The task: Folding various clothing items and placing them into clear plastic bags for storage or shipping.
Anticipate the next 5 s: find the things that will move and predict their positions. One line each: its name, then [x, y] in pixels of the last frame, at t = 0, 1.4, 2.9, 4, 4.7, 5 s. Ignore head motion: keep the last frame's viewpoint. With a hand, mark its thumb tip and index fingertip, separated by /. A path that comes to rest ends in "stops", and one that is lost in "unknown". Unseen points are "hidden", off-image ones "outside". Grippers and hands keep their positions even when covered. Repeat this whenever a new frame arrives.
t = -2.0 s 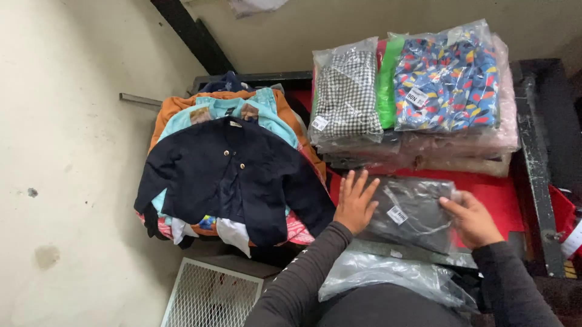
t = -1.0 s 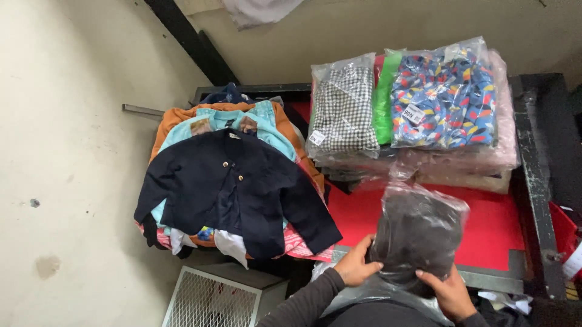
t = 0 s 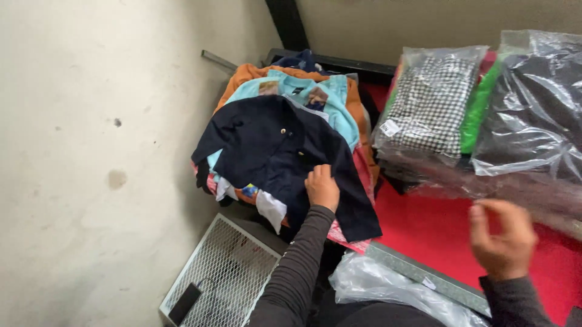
navy cardigan with gold buttons: [280, 159] [460, 276] [454, 259] [446, 245] stops
left hand: [333, 179]/[330, 171] [400, 185]/[389, 197] [440, 247]/[441, 241] [437, 252]/[439, 229] stops
right hand: [480, 208]/[481, 205] [539, 316]/[519, 283] [463, 254]/[467, 253] [452, 230]/[454, 224] [450, 235]/[447, 229] [446, 239]/[444, 231]

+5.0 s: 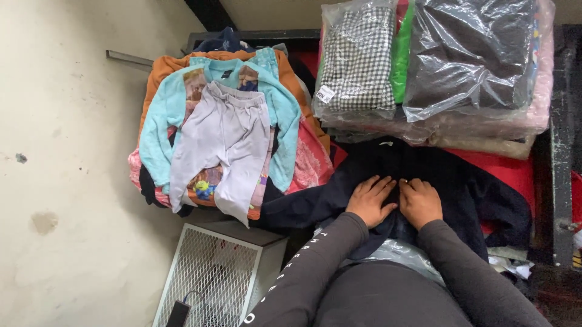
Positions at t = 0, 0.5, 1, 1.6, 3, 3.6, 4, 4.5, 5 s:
navy cardigan with gold buttons: [400, 195] [398, 193] [400, 200] [424, 189] [427, 197] [408, 200] [417, 220] [404, 217] [400, 215]
left hand: [397, 203]/[395, 182] [395, 201]/[396, 181] [350, 166]/[349, 160] [358, 139]/[355, 133] [365, 183]/[377, 190] [355, 219]/[357, 206] [376, 185]/[370, 196] [363, 180]/[353, 175] [369, 184]/[370, 167]
right hand: [404, 188]/[401, 181] [398, 191]/[398, 186] [451, 171]/[454, 161] [519, 176]/[528, 192] [482, 188]/[499, 164] [437, 215]/[459, 200] [456, 181]/[479, 169] [455, 210]/[462, 199] [431, 182]/[436, 176]

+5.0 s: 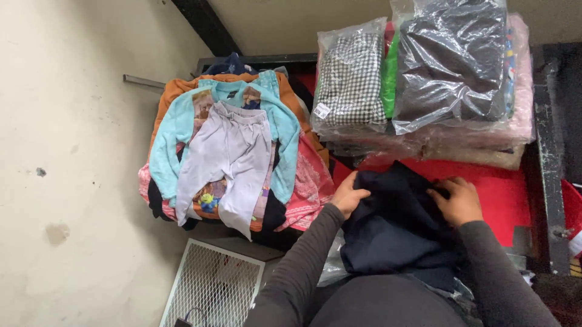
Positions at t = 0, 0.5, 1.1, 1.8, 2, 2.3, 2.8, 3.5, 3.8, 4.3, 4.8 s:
navy cardigan with gold buttons: [400, 223] [400, 217] [393, 220] [394, 221] [396, 218] [394, 218] [395, 218] [397, 212] stops
left hand: [369, 193]/[369, 176] [348, 172]/[350, 164] [343, 229]/[342, 224] [375, 184]/[370, 169] [353, 153]/[348, 151] [348, 171]/[340, 166] [352, 182]/[347, 175] [358, 208]/[359, 197] [347, 208]/[337, 201] [338, 192]/[332, 183] [345, 240]/[349, 237]
right hand: [430, 190]/[434, 184] [456, 185]/[460, 177] [434, 224]/[435, 222] [401, 240]/[414, 209] [407, 240]/[423, 212] [405, 229]/[422, 208] [438, 186]/[437, 180] [416, 210]/[425, 193] [422, 215]/[441, 192] [415, 237]/[424, 212] [442, 238]/[435, 229]

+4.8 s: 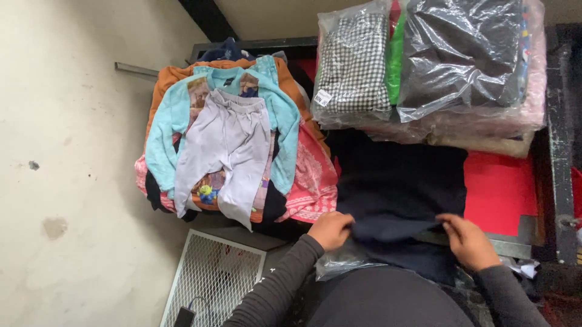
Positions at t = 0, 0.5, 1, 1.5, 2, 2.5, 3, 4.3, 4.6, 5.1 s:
navy cardigan with gold buttons: [400, 200] [401, 189] [403, 185] [402, 184] [402, 182] [403, 188] [404, 195] [405, 196] [401, 194] [398, 194]
left hand: [347, 231]/[351, 227] [354, 215]/[364, 198] [359, 208]/[359, 203] [358, 206]/[359, 205] [373, 223]/[367, 210] [365, 231]/[358, 227] [366, 226]/[360, 228] [365, 203]/[354, 192] [362, 215]/[352, 200] [363, 220]/[355, 196]
right hand: [445, 227]/[438, 219] [436, 224]/[434, 216] [411, 262]/[412, 260] [426, 212]/[431, 205] [426, 216]/[424, 207] [435, 246]/[436, 215] [450, 262]/[450, 248] [468, 212]/[474, 208] [420, 238]/[418, 215] [408, 162]/[421, 144]

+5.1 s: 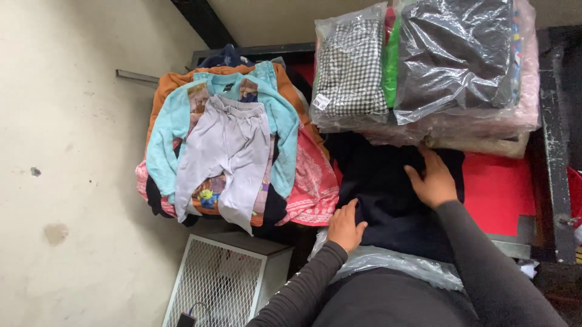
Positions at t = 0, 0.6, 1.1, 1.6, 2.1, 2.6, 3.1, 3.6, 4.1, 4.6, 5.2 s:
navy cardigan with gold buttons: [398, 196] [403, 201] [403, 196] [401, 195] [394, 198] [397, 204] [399, 209] [408, 208] stops
left hand: [364, 223]/[355, 200] [360, 211]/[350, 195] [346, 216]/[351, 210] [344, 232]/[355, 225] [355, 167]/[343, 164] [351, 182]/[358, 171] [373, 168]/[335, 156] [370, 197]/[392, 190] [359, 187]/[354, 168] [351, 206]/[372, 200] [383, 204]/[378, 187]
right hand: [407, 165]/[419, 147] [446, 170]/[450, 167] [460, 213]/[465, 203] [424, 240]/[423, 214] [433, 173]/[434, 171] [439, 184]/[439, 180] [413, 225]/[419, 219] [414, 219]/[448, 180] [448, 212]/[428, 201] [439, 218]/[450, 195] [430, 211]/[466, 217]

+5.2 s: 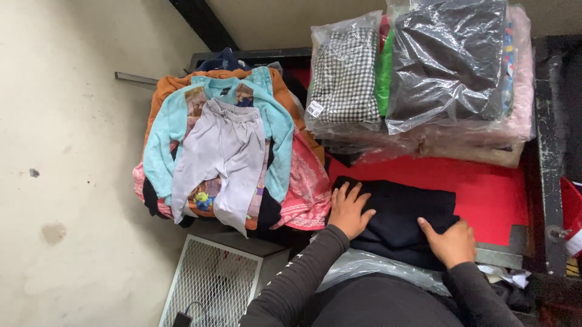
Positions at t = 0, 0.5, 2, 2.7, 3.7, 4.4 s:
navy cardigan with gold buttons: [397, 220] [396, 218] [412, 215] [411, 191] [377, 214] [359, 68]
left hand: [374, 211]/[369, 194] [374, 213]/[368, 194] [386, 195]/[389, 172] [356, 191]/[370, 185] [363, 221]/[349, 196] [336, 77]/[317, 61]
right hand: [421, 220]/[457, 226] [430, 215]/[457, 208] [446, 241]/[450, 225] [425, 232]/[418, 219] [397, 226]/[402, 214] [385, 88]/[408, 60]

